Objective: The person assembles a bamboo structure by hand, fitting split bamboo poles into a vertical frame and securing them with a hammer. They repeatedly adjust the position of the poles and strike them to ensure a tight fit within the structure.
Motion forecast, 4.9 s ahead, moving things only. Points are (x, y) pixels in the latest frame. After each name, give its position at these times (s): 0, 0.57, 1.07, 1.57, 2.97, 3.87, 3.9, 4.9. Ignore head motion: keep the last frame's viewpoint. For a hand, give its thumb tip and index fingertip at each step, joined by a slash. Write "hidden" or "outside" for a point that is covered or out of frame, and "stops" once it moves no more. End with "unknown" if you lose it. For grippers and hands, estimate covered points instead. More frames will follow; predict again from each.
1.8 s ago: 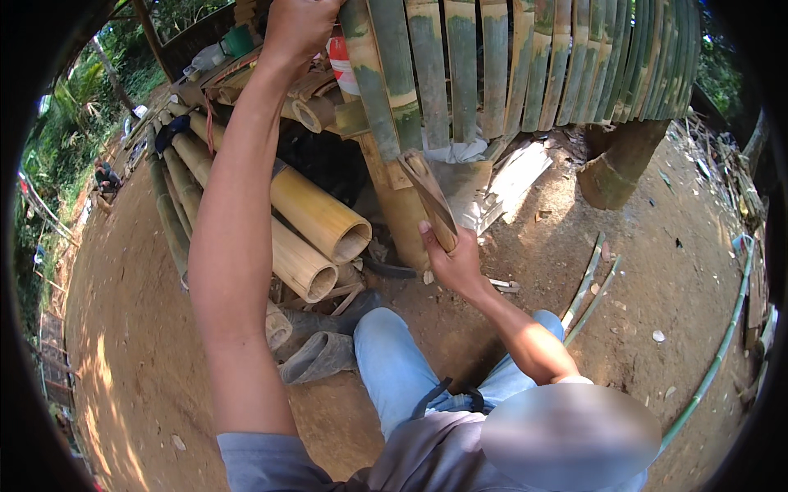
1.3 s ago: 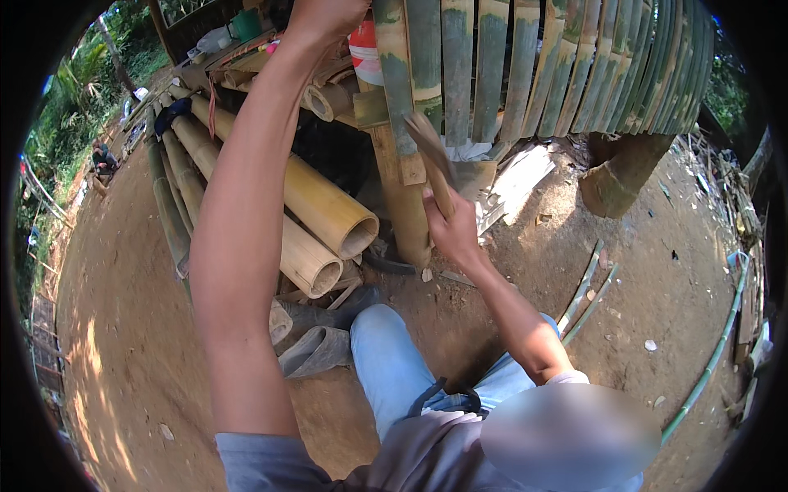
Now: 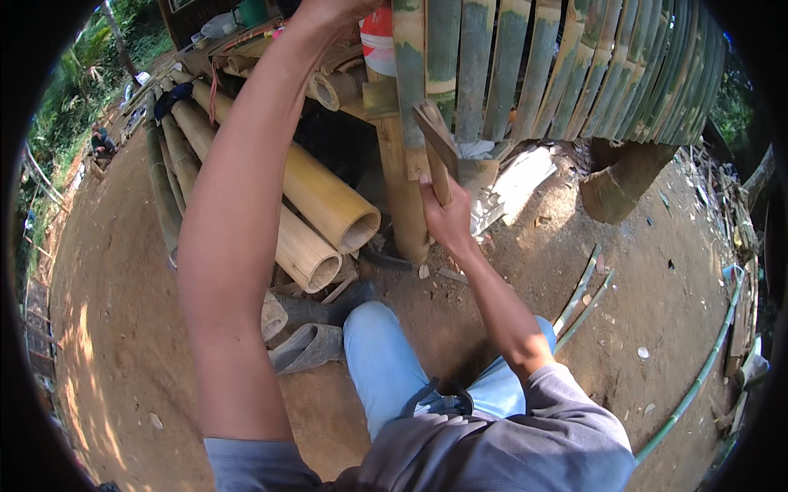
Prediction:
wooden-handled hammer: (437, 160) (436, 170) (495, 278) (474, 330) (458, 357) stops
wide split bamboo slat: (576, 295) (576, 295) (576, 295) (576, 295) (689, 316) hidden hidden outside
right hand: (427, 179)/(426, 186) (426, 183)/(425, 182) (476, 292)/(478, 305) (455, 341)/(459, 346) (539, 479)/(528, 482) unknown

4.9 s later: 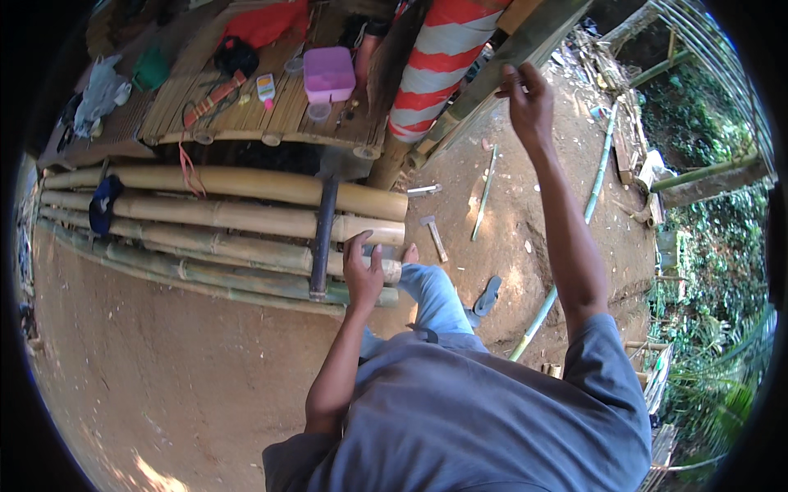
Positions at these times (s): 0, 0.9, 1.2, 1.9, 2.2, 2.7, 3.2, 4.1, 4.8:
wide split bamboo slat: (499, 76) (461, 33) (462, 34) (454, 19) (451, 28) (462, 37) (465, 42) (457, 44) (454, 45)
left hand: (378, 246)/(370, 232) (378, 194)/(376, 181) (388, 187)/(386, 176) outside outside (535, 9)/outside (540, 12)/outside (544, 11)/outside (539, 7)/outside
right hand: (506, 67)/(504, 74) (474, 57)/(473, 61) (476, 60)/(474, 61) (486, 59)/(489, 55) (525, 35)/(539, 29) (524, 34)/(538, 29) (525, 35)/(534, 28) (519, 36)/(531, 31) (518, 35)/(529, 29)

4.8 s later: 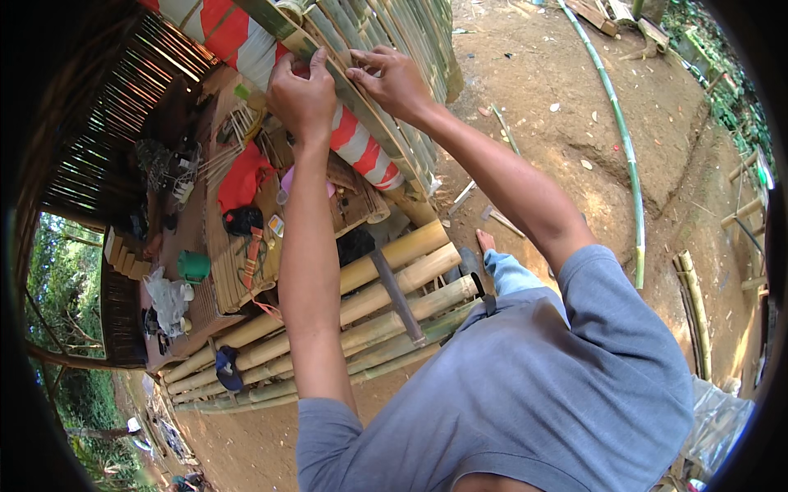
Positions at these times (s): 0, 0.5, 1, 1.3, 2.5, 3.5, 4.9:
wide split bamboo slat: (350, 98) (349, 92) (351, 96) (358, 102) (355, 94) (348, 91) (356, 48)
left hand: (322, 49)/(306, 62) (324, 48)/(306, 61) (330, 49)/(310, 56) (329, 47)/(306, 54) (334, 48)/(311, 55) (333, 51)/(319, 59) (348, 41)/(317, 44)
right hand: (347, 73)/(353, 54) (348, 73)/(353, 54) (351, 73)/(355, 52) (349, 75)/(355, 52) (354, 73)/(355, 53) (348, 80)/(357, 55) (367, 68)/(376, 60)

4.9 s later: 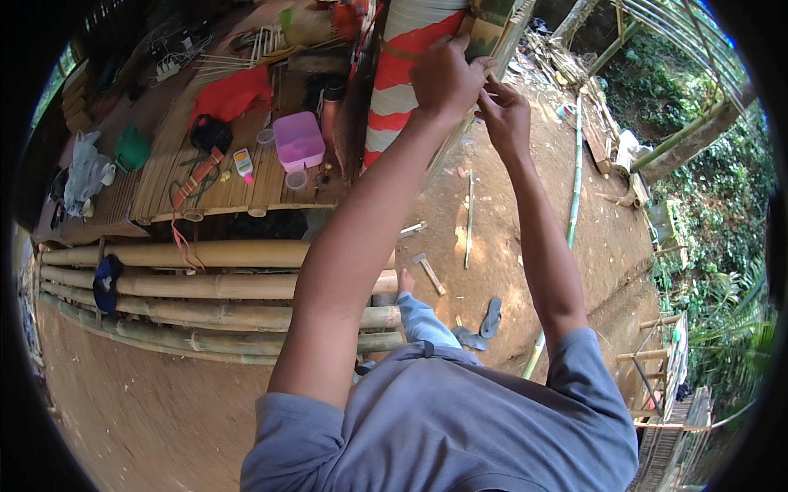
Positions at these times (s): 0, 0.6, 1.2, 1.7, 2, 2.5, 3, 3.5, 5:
wide split bamboo slat: (483, 68) (447, 117) (446, 125) (435, 131) (450, 122) (470, 94) (467, 86) (441, 135) (451, 125)
left hand: (495, 61)/(463, 38) (484, 58)/(465, 44) (489, 56)/(471, 44) (488, 64)/(465, 44) (493, 75)/(471, 49) (460, 126)/(446, 97) (440, 130)/(437, 105) (368, 284)/(368, 281) (333, 323)/(332, 320)
right hand: (471, 88)/(475, 86) (463, 79)/(475, 85) (469, 76)/(475, 85) (486, 85)/(487, 80) (504, 91)/(504, 85) (488, 87)/(497, 82) (480, 87)/(490, 83) (473, 80)/(478, 88) (472, 78)/(477, 86)

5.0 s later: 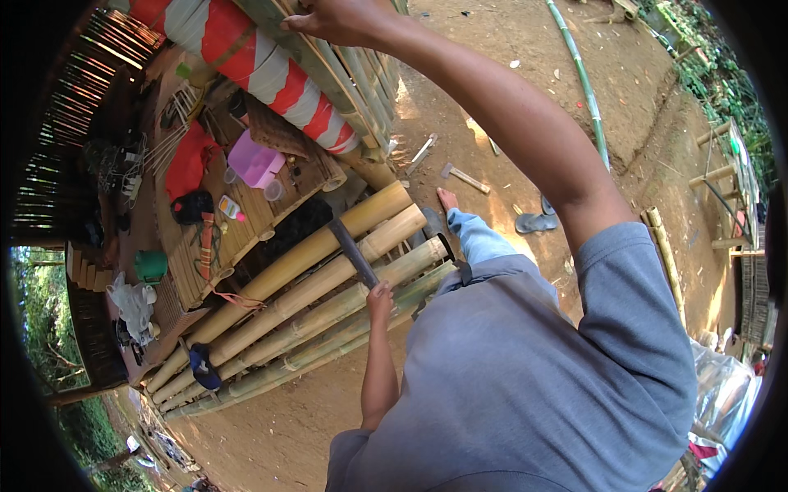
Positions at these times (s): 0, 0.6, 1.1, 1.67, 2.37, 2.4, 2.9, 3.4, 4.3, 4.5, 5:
wide split bamboo slat: (318, 68) (317, 67) (315, 68) (312, 62) (311, 60) (310, 59) (309, 56) (303, 51) stops

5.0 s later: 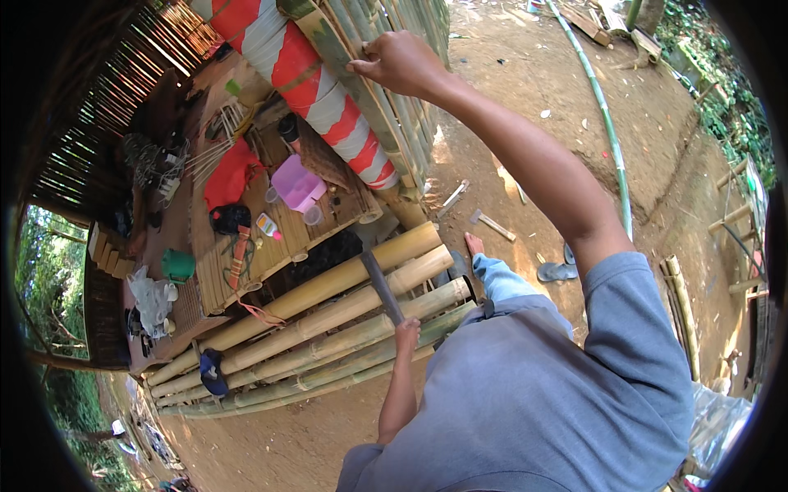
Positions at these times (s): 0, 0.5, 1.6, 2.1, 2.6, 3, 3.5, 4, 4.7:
wide split bamboo slat: (359, 93) (354, 87) (344, 76) (353, 87) (290, 244) (442, 269) (527, 193) (573, 195) (556, 135)
left hand: (415, 319)/(416, 316) (414, 320)/(414, 317) (374, 200)/(363, 190) (358, 46)/(343, 49) (268, 250)/(266, 247) (415, 271)/(418, 276) (540, 191)/(535, 192) (423, 59)/(413, 52) (337, 3)/outside
right hand: (350, 66)/(371, 60) (351, 67)/(371, 60) (394, 103)/(402, 88) (569, 354)/(572, 355) (563, 274)/(564, 278) (544, 243)/(537, 231) (601, 219)/(604, 220) (609, 231)/(616, 242) (585, 166)/(593, 180)

